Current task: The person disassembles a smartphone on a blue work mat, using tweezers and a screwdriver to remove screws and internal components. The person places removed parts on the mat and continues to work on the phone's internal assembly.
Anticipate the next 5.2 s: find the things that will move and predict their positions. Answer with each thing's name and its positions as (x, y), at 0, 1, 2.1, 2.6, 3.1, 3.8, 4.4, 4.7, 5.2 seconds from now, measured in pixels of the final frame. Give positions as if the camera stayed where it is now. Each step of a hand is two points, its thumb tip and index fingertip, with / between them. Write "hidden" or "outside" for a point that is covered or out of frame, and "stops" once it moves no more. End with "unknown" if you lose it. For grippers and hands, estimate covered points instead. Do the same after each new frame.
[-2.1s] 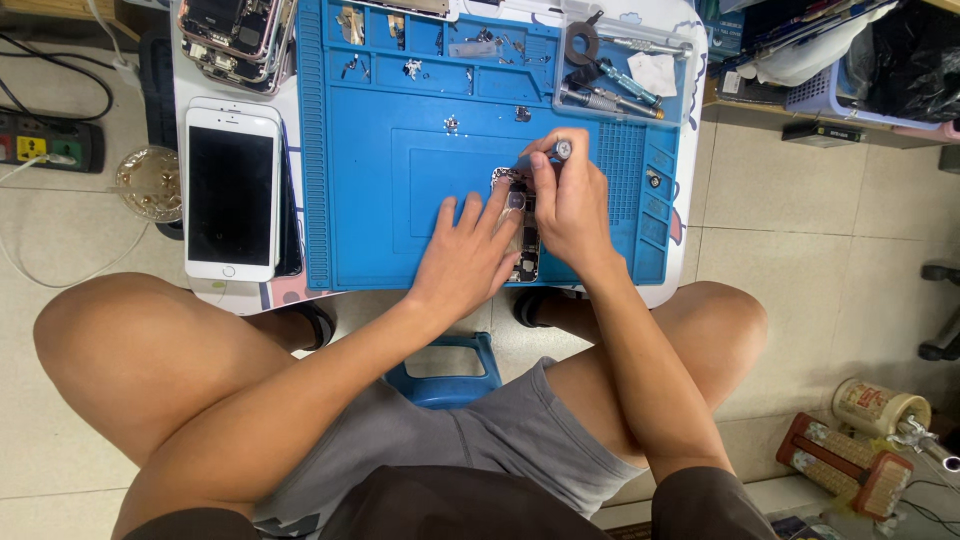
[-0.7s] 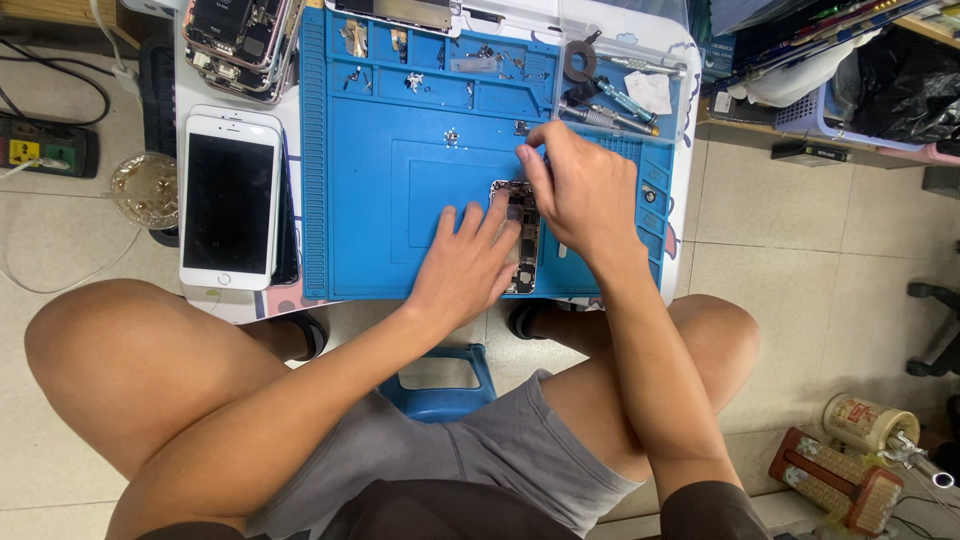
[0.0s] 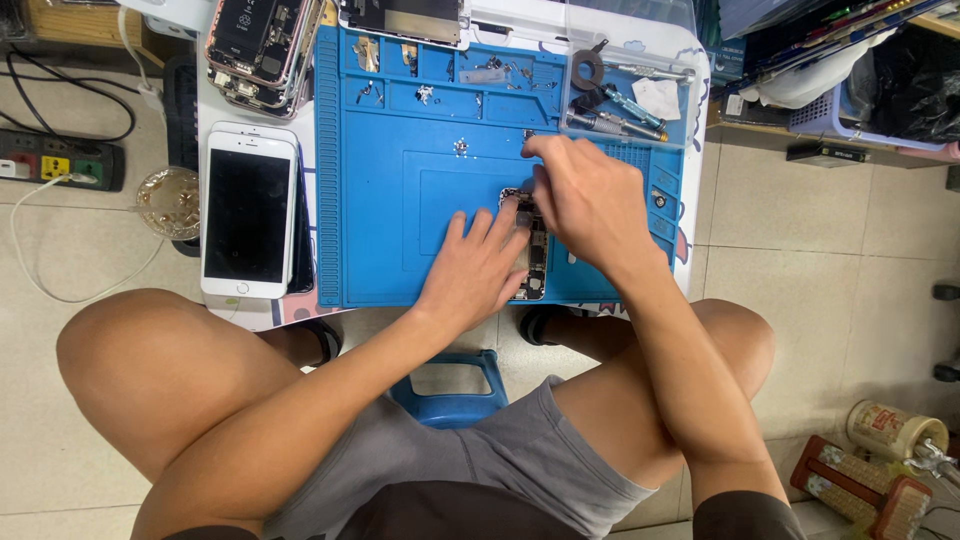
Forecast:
silver precision screwdriver: (531, 181) (531, 185) (561, 167) (558, 158) (558, 159) (562, 162) (567, 160) (609, 168) (588, 187)
left hand: (525, 272)/(520, 232) (524, 274)/(519, 233) (524, 272)/(521, 228) (522, 271)/(522, 228) (524, 230)/(502, 186) (538, 235)/(510, 175) (531, 225)/(509, 178) (533, 228)/(511, 181) (520, 241)/(504, 187)
right hand: (542, 170)/(530, 154) (539, 174)/(528, 160) (549, 172)/(558, 149) (544, 164)/(554, 140) (546, 165)/(557, 138) (550, 168)/(556, 145) (553, 167)/(562, 138) (594, 168)/(612, 143) (563, 179)/(574, 173)

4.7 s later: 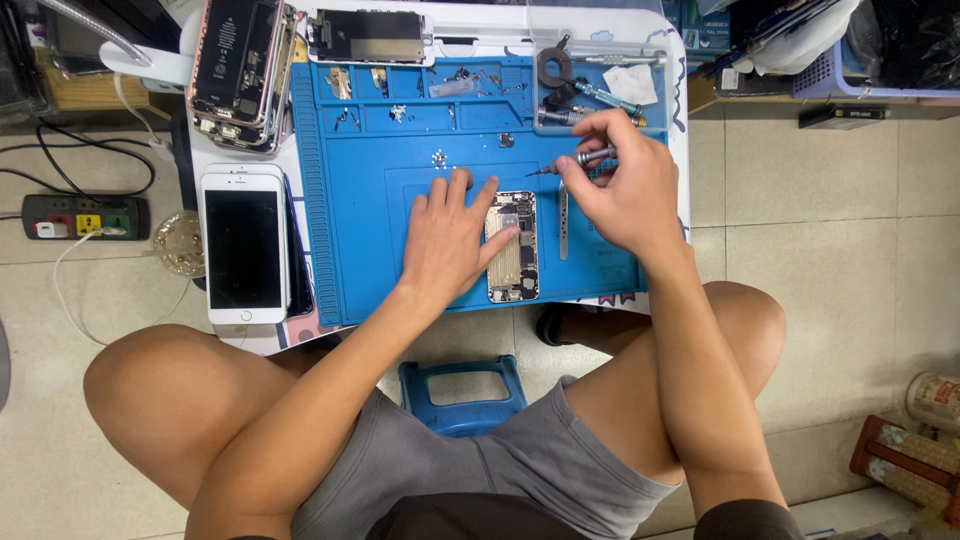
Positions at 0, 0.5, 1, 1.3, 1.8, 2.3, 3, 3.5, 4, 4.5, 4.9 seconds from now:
silver precision screwdriver: (579, 160) (563, 181) (563, 191) (570, 199) (576, 175) (573, 172) (558, 171) (546, 175) (535, 178) (527, 188) (518, 179)
left hand: (519, 229)/(492, 185) (508, 242)/(486, 191) (530, 240)/(493, 185) (532, 242)/(495, 180) (520, 232)/(491, 178) (519, 235)/(489, 178) (519, 241)/(487, 180) (502, 251)/(485, 196) stops
right hand: (565, 162)/(578, 135) (537, 177)/(547, 169) (534, 190)/(540, 181) (543, 195)/(547, 186) (558, 182)/(560, 161) (561, 171)/(552, 166) (547, 171)/(539, 161) (534, 176)/(529, 167) (523, 182)/(523, 173) (507, 188)/(514, 181) (502, 172)/(518, 167)

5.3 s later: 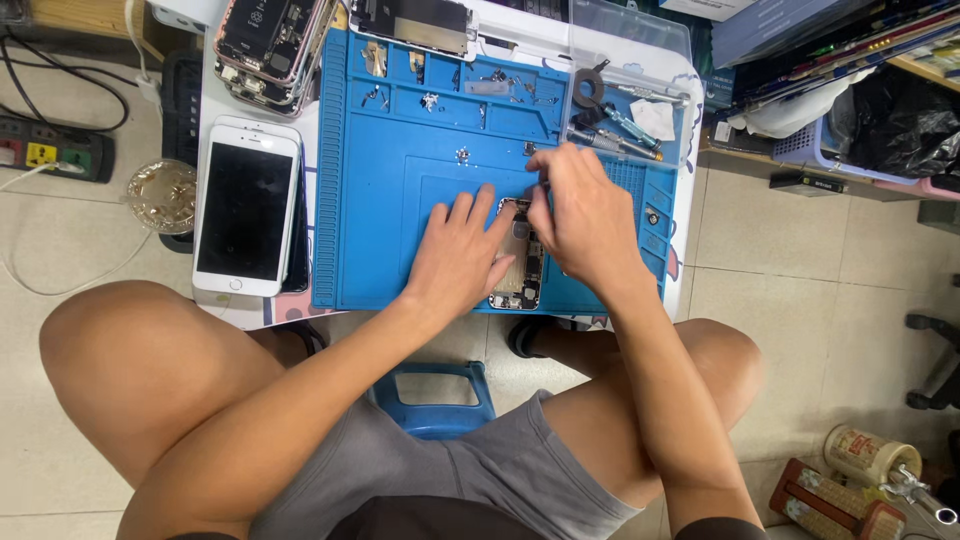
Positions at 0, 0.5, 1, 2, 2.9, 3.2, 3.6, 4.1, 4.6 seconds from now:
silver precision screwdriver: (537, 183) (535, 196) (527, 197) (531, 198) (669, 129) (664, 122) (644, 116) (602, 140) (602, 140)
right hand: (538, 189)/(530, 168) (545, 183)/(540, 181) (542, 179)/(532, 165) (545, 186)/(538, 171) (672, 120)/(666, 109) (663, 121)/(657, 113) (657, 129)/(648, 112) (564, 226)/(566, 203) (589, 240)/(574, 224)

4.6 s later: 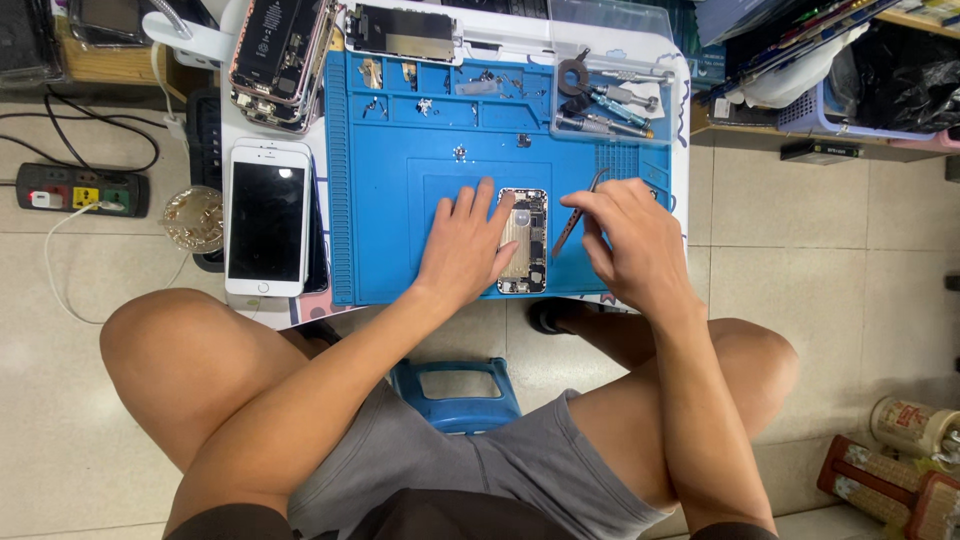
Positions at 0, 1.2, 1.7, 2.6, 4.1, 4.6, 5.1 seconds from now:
curved metal tweezers: (574, 218) (555, 206) (553, 207) (551, 205) (554, 182) (557, 182) (544, 186)
right hand: (585, 217)/(568, 202) (534, 201)/(531, 197) (535, 200)/(531, 195) (535, 196)/(530, 194) (538, 176)/(536, 175) (540, 173)/(537, 169) (527, 179)/(524, 173)

